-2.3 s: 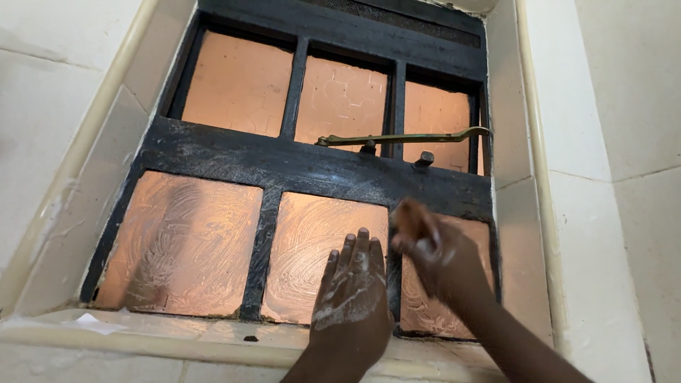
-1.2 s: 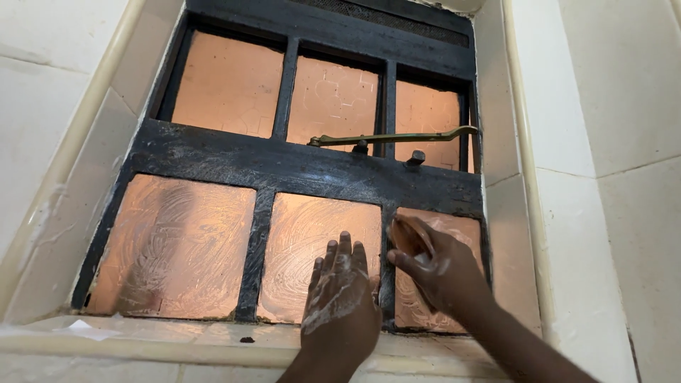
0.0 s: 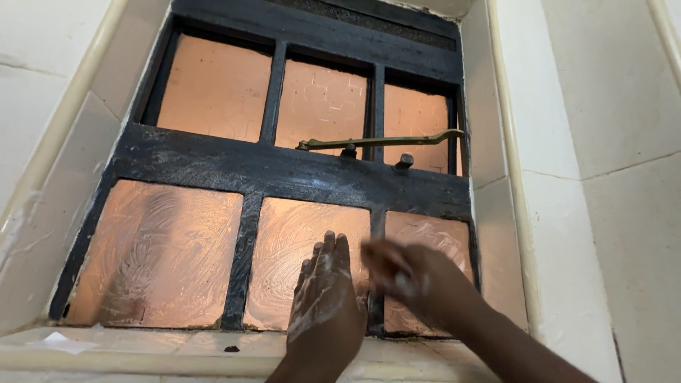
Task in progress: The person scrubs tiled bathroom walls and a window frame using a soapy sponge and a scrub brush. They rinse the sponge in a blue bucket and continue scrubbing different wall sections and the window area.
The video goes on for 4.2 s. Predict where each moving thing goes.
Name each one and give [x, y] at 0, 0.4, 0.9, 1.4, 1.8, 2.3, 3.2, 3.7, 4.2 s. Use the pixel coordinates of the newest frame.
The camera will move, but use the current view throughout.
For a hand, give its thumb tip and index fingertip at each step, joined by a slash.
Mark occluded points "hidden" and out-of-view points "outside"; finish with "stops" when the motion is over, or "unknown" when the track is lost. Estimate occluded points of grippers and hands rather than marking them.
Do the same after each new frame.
brown scrub brush: [389, 266] [395, 224] [446, 215] [449, 217] [432, 248] [395, 290] [448, 276] [434, 318] [378, 329]
left hand: [356, 299]/[334, 234] [353, 296]/[334, 235] [358, 300]/[336, 236] [361, 303]/[340, 241] [360, 299]/[340, 245] [364, 293]/[339, 231] [369, 291]/[342, 235] [347, 312]/[342, 289] [252, 292]/[260, 248]
right hand: [369, 279]/[370, 239] [386, 229]/[398, 208] [426, 222]/[439, 202] [421, 222]/[440, 204] [408, 247]/[416, 215] [389, 299]/[384, 256] [420, 289]/[432, 259] [414, 340]/[423, 315] [369, 329]/[395, 333]

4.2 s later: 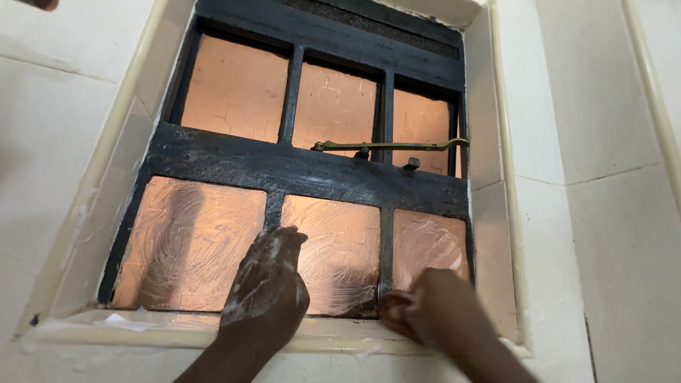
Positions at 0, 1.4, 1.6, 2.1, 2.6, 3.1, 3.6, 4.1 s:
brown scrub brush: [402, 311] [386, 315] [299, 313] [395, 310] [394, 312] [383, 325] [398, 330] [498, 349]
left hand: [292, 272]/[298, 231] [253, 283]/[266, 251] [253, 272]/[258, 255] [258, 277]/[258, 275] [268, 273]/[258, 281] [276, 287]/[266, 287] [263, 295]/[252, 279] [252, 291]/[234, 276]
right hand: [394, 310]/[418, 314] [380, 309]/[392, 309] [291, 308]/[319, 321] [387, 310]/[407, 323] [374, 304]/[392, 293] [357, 337]/[375, 312] [380, 329]/[415, 329] [472, 347]/[510, 369]

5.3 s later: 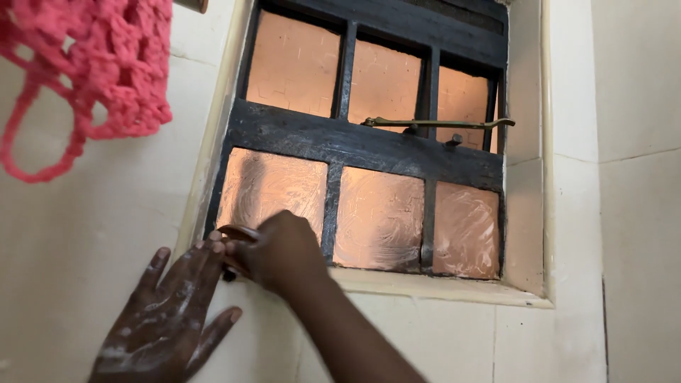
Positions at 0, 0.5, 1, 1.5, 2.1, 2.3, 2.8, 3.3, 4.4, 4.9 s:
brown scrub brush: [243, 247] [239, 253] [263, 248] [301, 248] [309, 240] [265, 250] [270, 242] [238, 246] [255, 276] [282, 251]
small dark piece of debris: [229, 276] [202, 299] stops
left hand: [231, 311]/[211, 245] [226, 320]/[165, 259] [231, 319]/[157, 208] [167, 379]/[172, 227] [170, 362]/[175, 225] [172, 359]/[174, 225] [168, 374]/[170, 227] [175, 373]/[174, 226] outside/[173, 230] outside/[176, 230]
right hand: [235, 247]/[266, 247] [236, 252]/[264, 243] [248, 246]/[272, 245] [284, 248]/[311, 258] [294, 230]/[300, 239] [264, 239]/[276, 244] [273, 234]/[274, 217] [214, 220]/[240, 228] [232, 296]/[258, 267] [249, 275]/[296, 219]

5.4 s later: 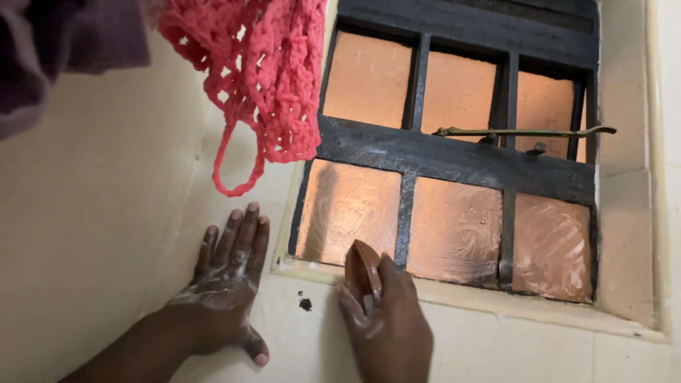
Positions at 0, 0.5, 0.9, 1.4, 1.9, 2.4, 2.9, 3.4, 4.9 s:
brown scrub brush: [363, 277] [352, 273] [365, 302] [333, 291] [330, 294] [327, 305] [322, 331] [297, 360] [250, 330]
left hand: [265, 365]/[260, 222] [247, 363]/[260, 233] [230, 353]/[262, 236] [280, 345]/[267, 250] [280, 346]/[273, 319] [281, 335]/[277, 326] [275, 354]/[269, 349] outside outside
right hand: [332, 297]/[369, 254] [323, 289]/[362, 254] [341, 289]/[356, 282] [307, 303]/[344, 262] [306, 308]/[341, 264] [311, 325]/[340, 277] [307, 354]/[334, 298] outside/[294, 334] [222, 371]/[267, 299]

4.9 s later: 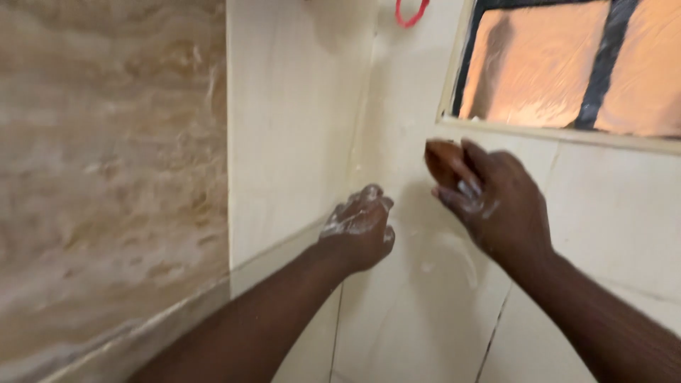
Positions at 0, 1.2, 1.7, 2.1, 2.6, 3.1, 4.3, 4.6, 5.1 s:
brown scrub brush: [452, 171] [426, 148] [434, 94] [402, 230] [470, 199] [456, 240] outside outside outside
left hand: [388, 230]/[387, 211] [416, 157]/[402, 125] [419, 155]/[400, 103] [420, 152]/[417, 133] [417, 162]/[413, 131] [428, 179]/[430, 139] outside outside outside
right hand: [436, 194]/[464, 151] [422, 154]/[420, 140] [429, 112]/[439, 92] [414, 232]/[404, 209] [478, 206]/[491, 162] [470, 256]/[474, 216] outside outside outside

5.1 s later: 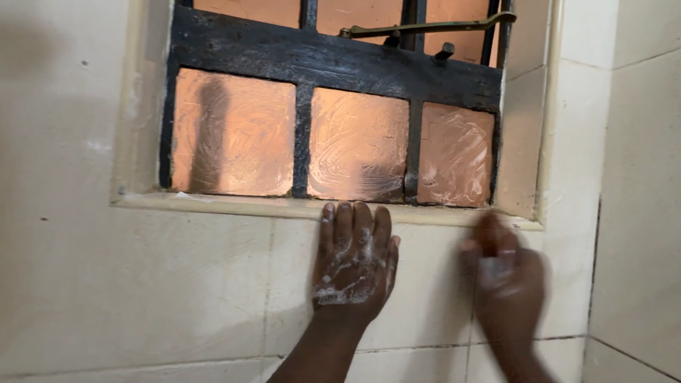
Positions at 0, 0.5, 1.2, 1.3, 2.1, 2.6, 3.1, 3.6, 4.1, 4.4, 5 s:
brown scrub brush: [491, 245] [541, 257] [614, 295] [633, 308] [548, 317] [559, 323] [595, 302] [599, 277] [587, 303] [610, 242] [601, 314]
left hand: [395, 241]/[378, 207] [412, 230]/[382, 201] [426, 225]/[399, 195] [425, 224]/[398, 195] [416, 225]/[391, 193] [417, 228]/[393, 196] [429, 236]/[405, 193] [435, 233]/[408, 194] [465, 234]/[442, 193] [534, 289]/[532, 233] [528, 286]/[528, 233]
right hand: [472, 254]/[501, 243] [515, 261]/[527, 276] [585, 277]/[600, 273] [614, 285]/[618, 299] [525, 309]/[569, 289] [519, 323]/[546, 297] [561, 300]/[580, 280] [576, 291]/[616, 266] [573, 290]/[605, 273] [603, 265]/[629, 232] [591, 277]/[612, 273]

